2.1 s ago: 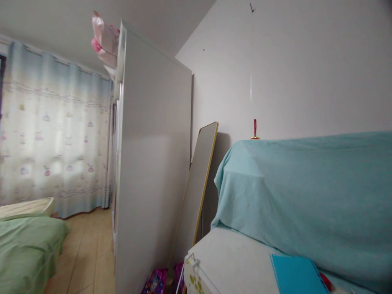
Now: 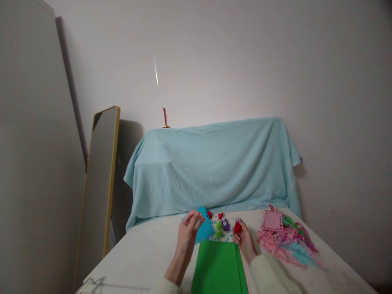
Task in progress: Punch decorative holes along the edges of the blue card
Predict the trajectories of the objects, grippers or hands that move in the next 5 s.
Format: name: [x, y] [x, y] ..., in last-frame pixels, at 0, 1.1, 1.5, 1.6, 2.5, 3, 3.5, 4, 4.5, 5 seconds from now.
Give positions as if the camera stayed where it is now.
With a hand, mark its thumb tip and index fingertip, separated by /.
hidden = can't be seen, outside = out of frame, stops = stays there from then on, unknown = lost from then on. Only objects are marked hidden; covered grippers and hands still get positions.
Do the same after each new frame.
blue card: [203, 225] [198, 234] [200, 233] [199, 234] [215, 203] [221, 199] [216, 201] [199, 200] stops
red monster hole punch: [238, 227] [230, 215] [231, 216] [231, 218] [230, 223] [230, 223] [230, 223] [230, 223] [230, 223] hidden
left hand: [199, 220]/[198, 219] [196, 216]/[194, 213] [196, 216]/[196, 213] [196, 217]/[196, 213] [211, 217]/[221, 210] [201, 205]/[208, 205] [214, 210]/[217, 216] [208, 207]/[213, 217] [206, 209]/[213, 216] [211, 209]/[216, 215]
right hand: [241, 221]/[237, 231] [226, 211]/[231, 221] [226, 212]/[233, 223] [227, 213]/[234, 223] [229, 206]/[225, 213] [230, 207]/[228, 208] [228, 209]/[227, 211] [226, 213]/[226, 216] [225, 223]/[225, 221] [224, 226]/[225, 222]

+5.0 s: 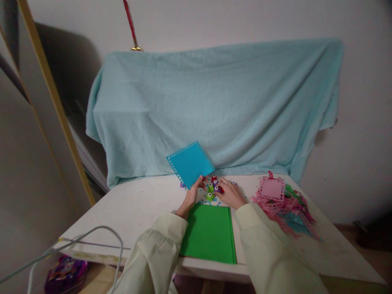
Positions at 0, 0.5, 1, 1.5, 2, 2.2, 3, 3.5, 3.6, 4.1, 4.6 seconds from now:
blue card: [190, 164] [192, 164] [200, 167] [201, 167] [201, 168] stops
purple monster hole punch: [218, 189] [220, 179] [213, 182] [212, 186] [211, 186] [212, 186] [215, 182] stops
right hand: [215, 192]/[217, 188] [217, 182]/[217, 174] [212, 188]/[210, 181] [211, 191]/[209, 185] [210, 192]/[210, 184] [211, 191]/[210, 184] [214, 185]/[213, 184] [214, 183]/[212, 185] [214, 183]/[212, 186] [214, 183]/[213, 187] [214, 183]/[219, 187]

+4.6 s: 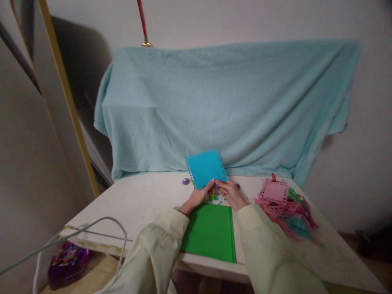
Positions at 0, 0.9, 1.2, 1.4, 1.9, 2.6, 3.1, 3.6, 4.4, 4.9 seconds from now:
blue card: [206, 168] [203, 162] [206, 163] [203, 163] [203, 163] [197, 163] [196, 163] [198, 162] [200, 162] [204, 165]
left hand: [212, 181]/[213, 192] [206, 176]/[207, 187] [207, 176]/[208, 186] [207, 176]/[209, 183] [209, 178]/[208, 185] [205, 176]/[204, 186] [203, 175]/[207, 182] unknown
right hand: [217, 182]/[221, 186] [213, 186]/[213, 180] [215, 184]/[214, 178] [215, 184]/[215, 178] [215, 184]/[215, 178] [218, 181]/[221, 178] [218, 188]/[217, 187] [217, 185]/[216, 187] [219, 184]/[217, 182] [217, 188]/[216, 182]

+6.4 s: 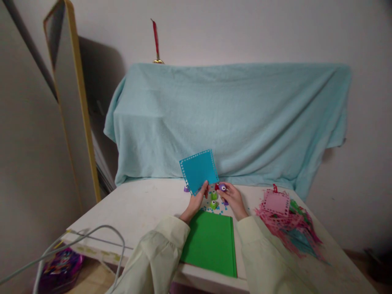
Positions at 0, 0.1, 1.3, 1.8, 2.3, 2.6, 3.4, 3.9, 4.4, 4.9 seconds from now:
blue card: [199, 171] [200, 171] [209, 176] [209, 175] [208, 176] [207, 173] [204, 171] [201, 170] stops
purple monster hole punch: [223, 188] [220, 188] [218, 190] [217, 191] [218, 191] [218, 191] [220, 192] [221, 197] stops
green monster hole punch: [213, 205] [213, 205] [213, 205] [213, 205] [213, 205] [213, 205] [213, 205] [213, 205] [217, 203] [217, 190]
right hand: [219, 191]/[221, 184] [218, 192]/[219, 185] [219, 190]/[217, 191] [219, 190]/[218, 194] [219, 190]/[219, 193] [220, 189]/[218, 189] [220, 189]/[218, 187] [216, 195]/[216, 194] [213, 206]/[216, 205] [217, 192]/[217, 187]

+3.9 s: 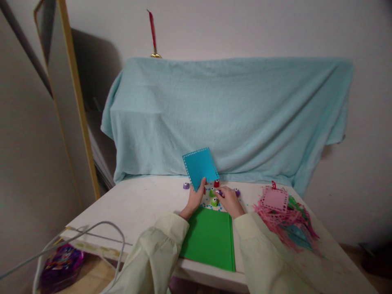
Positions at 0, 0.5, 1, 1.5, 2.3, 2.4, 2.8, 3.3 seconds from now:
green monster hole punch: [214, 201] [216, 200] [216, 187] [223, 181] stops
right hand: [216, 192]/[215, 191] [212, 202]/[215, 201] [216, 189]/[216, 184] [222, 185]/[223, 178] [227, 182]/[226, 181] [227, 182]/[227, 180] [229, 181]/[227, 183] [220, 187]/[221, 181]

